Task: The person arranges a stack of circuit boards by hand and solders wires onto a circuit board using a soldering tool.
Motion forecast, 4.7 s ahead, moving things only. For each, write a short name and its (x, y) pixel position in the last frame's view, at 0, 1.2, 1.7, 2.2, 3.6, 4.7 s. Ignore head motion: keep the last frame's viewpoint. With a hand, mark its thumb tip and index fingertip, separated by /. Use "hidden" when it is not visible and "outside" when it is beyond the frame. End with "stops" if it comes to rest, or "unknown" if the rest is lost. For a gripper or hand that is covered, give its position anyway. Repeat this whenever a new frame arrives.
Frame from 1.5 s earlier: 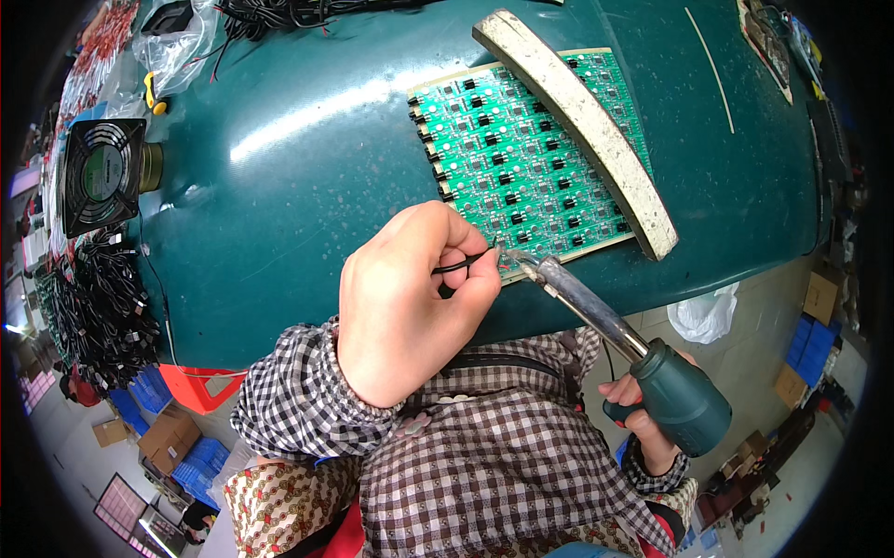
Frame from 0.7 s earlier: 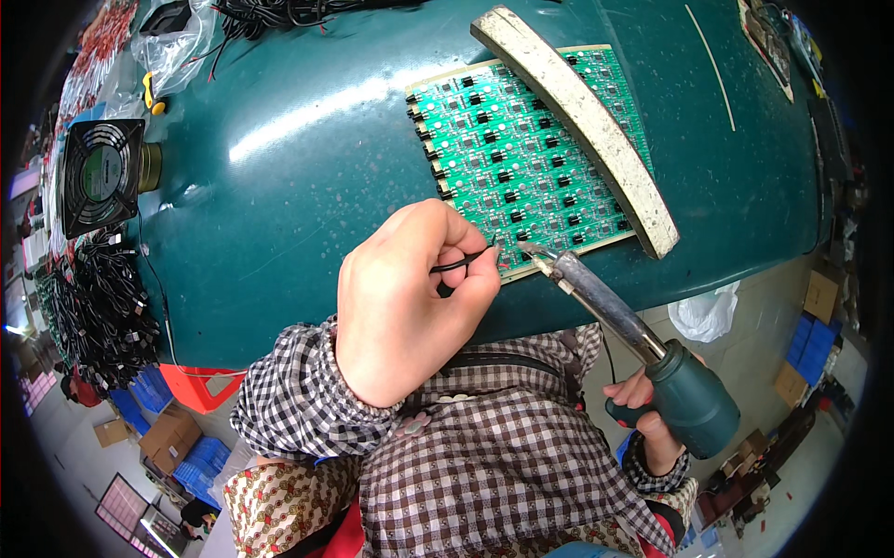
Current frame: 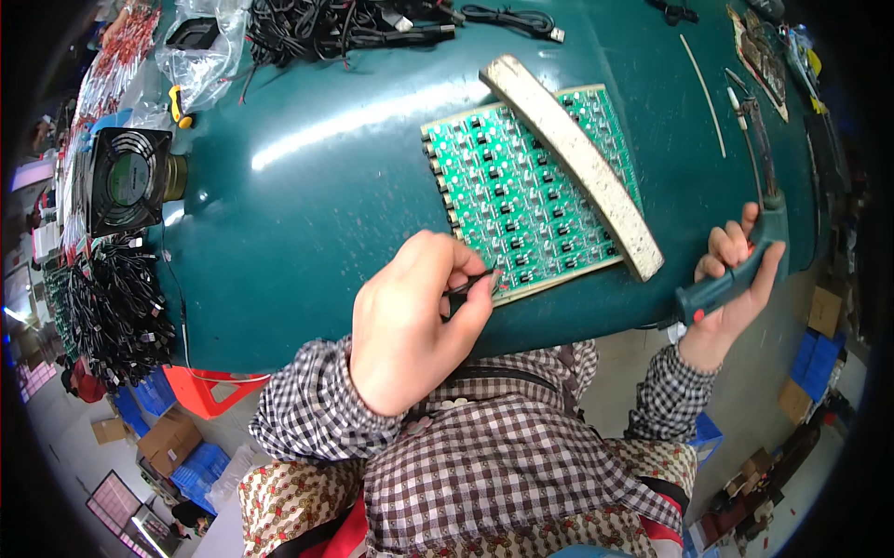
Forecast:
green soldering gun: (770, 212) (759, 189) (759, 183) (763, 185) (689, 295) (653, 330)
black USB cable: (461, 289) (449, 343) stops
black USB cable: hidden (278, 107) (297, 196) (294, 174) (493, 383) (508, 372)
left hand: (481, 285)/(466, 273) (291, 110)/(271, 60) (278, 188)/(251, 177) (305, 177)/(291, 176) (544, 381)/(536, 367) (539, 368)/(533, 364)
right hand: (777, 248)/(743, 202) (766, 218)/(736, 180) (765, 209)/(736, 172) (771, 217)/(741, 177) (583, 358)/(624, 317) (560, 357)/(588, 344)

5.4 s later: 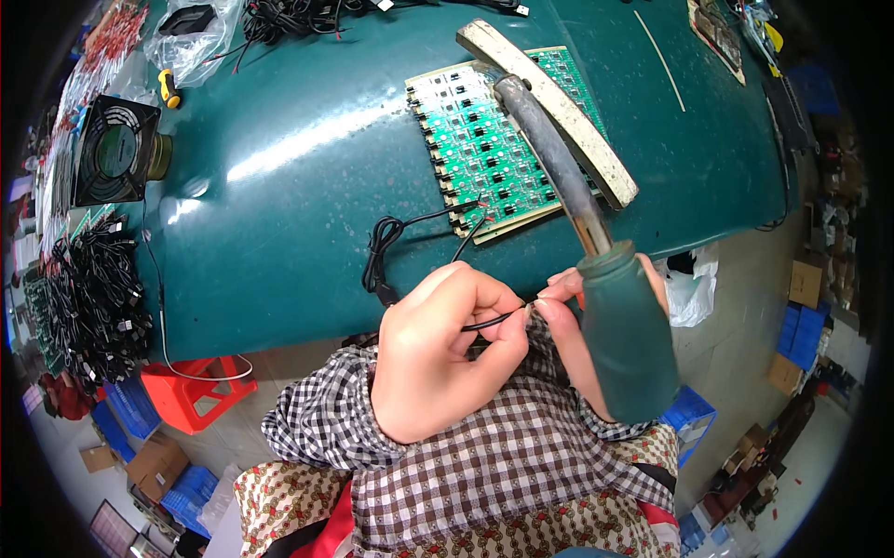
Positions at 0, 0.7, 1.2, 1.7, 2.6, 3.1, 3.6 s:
green soldering gun: (609, 266) (685, 220) (697, 245) (680, 257) (650, 268) (644, 277) (641, 275)
black USB cable: (486, 324) (417, 191) (421, 191) (425, 183) stops
left hand: (514, 320)/(507, 310) (447, 202)/(440, 197) (440, 203)/(441, 197) (437, 196)/(439, 190) stops
right hand: (550, 302)/(578, 270) (650, 282)/(653, 215) (682, 306)/(655, 242) (668, 315)/(645, 262) (637, 326)/(624, 284) (628, 331)/(626, 278) (629, 328)/(620, 282)

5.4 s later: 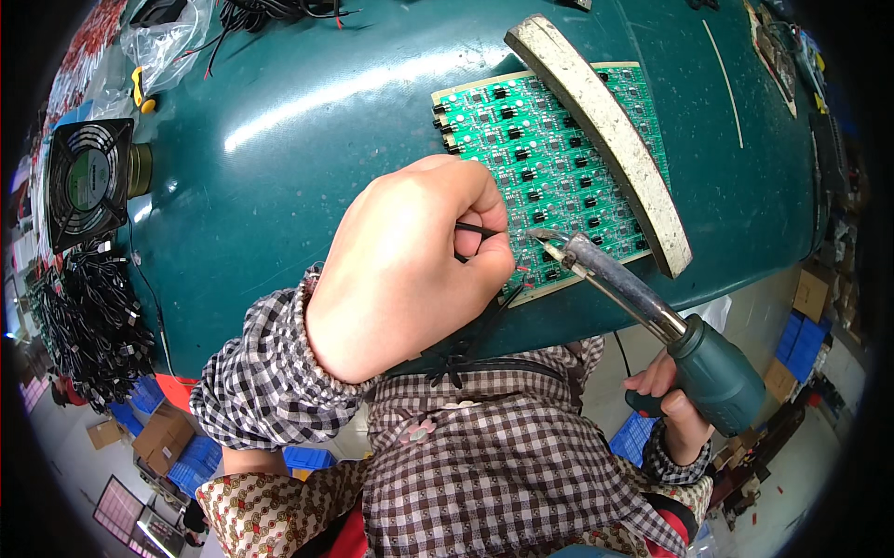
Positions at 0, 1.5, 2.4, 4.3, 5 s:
green soldering gun: (690, 339) (710, 326) (705, 327) (670, 354) (670, 354)
black USB cable: (474, 229) (474, 256) (485, 270) (486, 259) (486, 259)
left hand: (480, 243)/(482, 231) (490, 258)/(483, 251) (492, 255)/(489, 250) stops
right hand: (665, 402)/(663, 334) (694, 390)/(678, 312) (690, 391)/(675, 314) (629, 416)/(652, 344) (631, 414)/(651, 345)

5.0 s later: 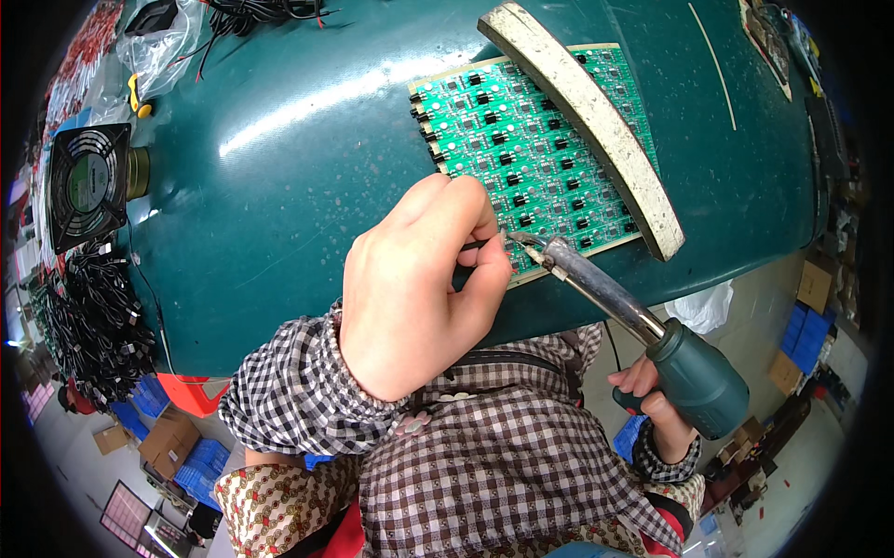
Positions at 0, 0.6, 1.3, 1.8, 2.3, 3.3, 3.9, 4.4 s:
green soldering gun: (668, 343) (673, 344) (769, 260) (770, 185) (770, 174) (781, 188) (779, 183) (785, 178)
black USB cable: (471, 247) (472, 246) (469, 245) (432, 332) stops
black USB cable: hidden hidden hidden hidden hidden (299, 17) outside outside
left hand: (482, 242)/(477, 241) (481, 242)/(480, 241) (481, 241)/(476, 241) (338, 265)/(374, 151) unknown
right hand: (629, 406)/(648, 335) (623, 407)/(648, 340) (772, 301)/(733, 239) (777, 211)/(743, 168) (776, 206)/(747, 168) (786, 213)/(762, 175) (785, 206)/(758, 166) (789, 205)/(763, 165)

